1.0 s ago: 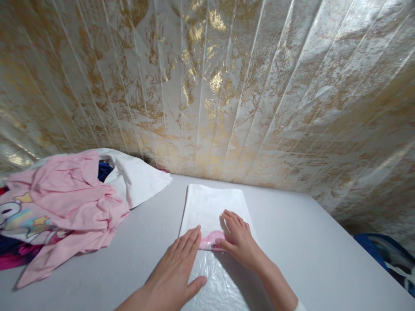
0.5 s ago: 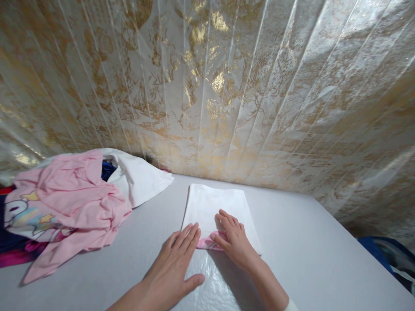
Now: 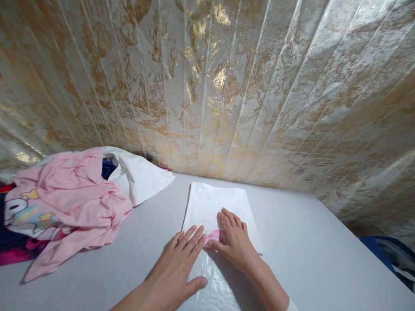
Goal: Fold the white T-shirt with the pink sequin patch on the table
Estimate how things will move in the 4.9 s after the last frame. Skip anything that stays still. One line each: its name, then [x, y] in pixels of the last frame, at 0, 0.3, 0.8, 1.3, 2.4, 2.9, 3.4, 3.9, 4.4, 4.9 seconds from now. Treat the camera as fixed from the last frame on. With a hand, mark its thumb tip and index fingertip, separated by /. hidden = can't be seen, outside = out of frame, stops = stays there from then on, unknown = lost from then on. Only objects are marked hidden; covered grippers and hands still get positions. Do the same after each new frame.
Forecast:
white T-shirt with pink sequin patch: [220, 215] [220, 215] [220, 215] [220, 215] [220, 215] [220, 215] [220, 205] [227, 234] [269, 195] [217, 236]
left hand: [202, 279]/[208, 239] [200, 278]/[205, 235] [202, 278]/[203, 232] [215, 283]/[220, 240] [214, 278]/[223, 240] [194, 238]/[208, 233] [204, 226]/[207, 224] [238, 274]/[239, 268] [217, 263]/[220, 238] [185, 219]/[178, 202]
right hand: [214, 238]/[218, 215] [214, 234]/[217, 214] [216, 229]/[218, 211] [220, 245]/[221, 220] [238, 236]/[233, 220] [259, 254]/[235, 233] [252, 222]/[246, 216] unknown

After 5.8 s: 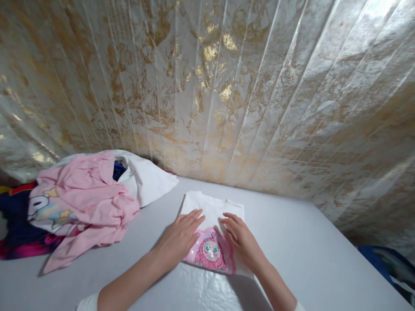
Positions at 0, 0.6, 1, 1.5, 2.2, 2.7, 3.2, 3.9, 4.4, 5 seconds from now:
left hand: [193, 233]/[205, 218] [200, 235]/[204, 218] [195, 227]/[203, 216] [183, 265]/[205, 250] [192, 248]/[203, 242] [190, 252]/[202, 242] [197, 267]/[213, 264] [195, 279]/[217, 268] [203, 285]/[223, 271] [209, 293]/[224, 256]
right hand: [229, 229]/[222, 221] [232, 217]/[230, 208] [225, 228]/[220, 214] [206, 271]/[204, 237] [207, 258]/[208, 231] [216, 245]/[215, 224] [211, 265]/[211, 232] [222, 255]/[217, 230] [229, 254]/[221, 233] [226, 259]/[225, 230]

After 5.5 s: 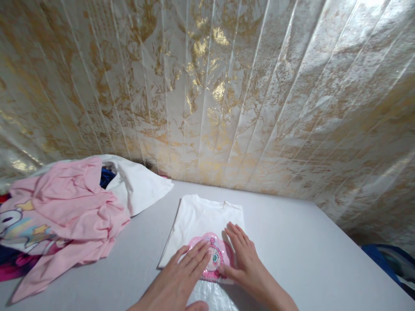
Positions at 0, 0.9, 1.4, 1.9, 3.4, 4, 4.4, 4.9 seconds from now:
left hand: [206, 308]/[216, 256] [194, 289]/[202, 244] [194, 279]/[196, 240] [186, 258]/[190, 234] [190, 263]/[198, 240] [198, 263]/[207, 242] [194, 259]/[209, 241] [212, 270]/[219, 244]
right hand: [221, 262]/[223, 231] [213, 262]/[218, 226] [204, 261]/[210, 223] [198, 266]/[204, 223] [220, 228]/[225, 213] [230, 255]/[229, 233] [227, 262]/[228, 233] [225, 246]/[226, 227]

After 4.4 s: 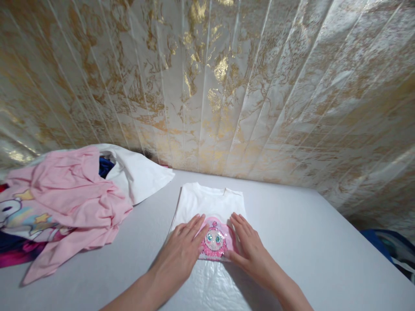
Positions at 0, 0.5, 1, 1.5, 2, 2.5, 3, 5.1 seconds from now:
left hand: [197, 244]/[211, 228] [214, 254]/[221, 231] [212, 252]/[215, 225] [181, 231]/[190, 213] [171, 240]/[181, 222] [194, 236]/[205, 222] [247, 242]/[243, 216] unknown
right hand: [228, 247]/[229, 220] [226, 233]/[228, 215] [225, 225]/[223, 210] [229, 224]/[223, 209] [232, 241]/[230, 224] [245, 199]/[242, 194] [235, 191]/[238, 195] [182, 186]/[182, 188]

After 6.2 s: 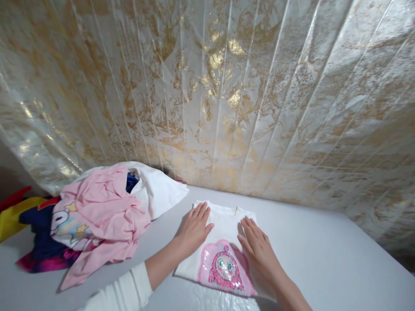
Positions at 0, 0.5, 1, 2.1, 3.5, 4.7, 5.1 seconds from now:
left hand: [211, 223]/[211, 209] [209, 225]/[211, 211] [212, 261]/[216, 241] [222, 308]/[229, 265] [208, 284]/[210, 243] [207, 284]/[206, 241] [207, 284]/[206, 240]
right hand: [239, 238]/[238, 223] [248, 228]/[249, 216] [254, 268]/[244, 248] [250, 309]/[242, 270] [222, 284]/[221, 245] outside/[213, 261] [234, 303]/[230, 256]

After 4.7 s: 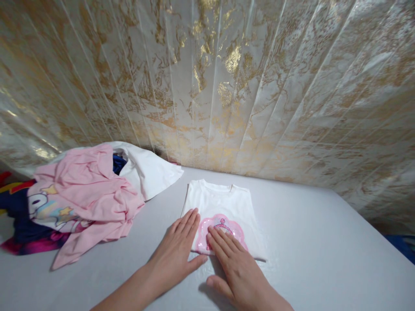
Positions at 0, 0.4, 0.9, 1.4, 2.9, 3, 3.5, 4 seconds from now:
left hand: [203, 255]/[201, 218] [202, 255]/[201, 217] [202, 254]/[201, 217] [211, 279]/[220, 241] [207, 254]/[222, 242] [214, 254]/[224, 241] [218, 248]/[220, 238] [218, 243]/[221, 234]
right hand: [208, 279]/[208, 236] [227, 269]/[224, 230] [226, 263]/[223, 230] [224, 270]/[224, 232] [239, 255]/[224, 235] [233, 255]/[220, 237] [224, 247]/[218, 233] [230, 238]/[218, 230]

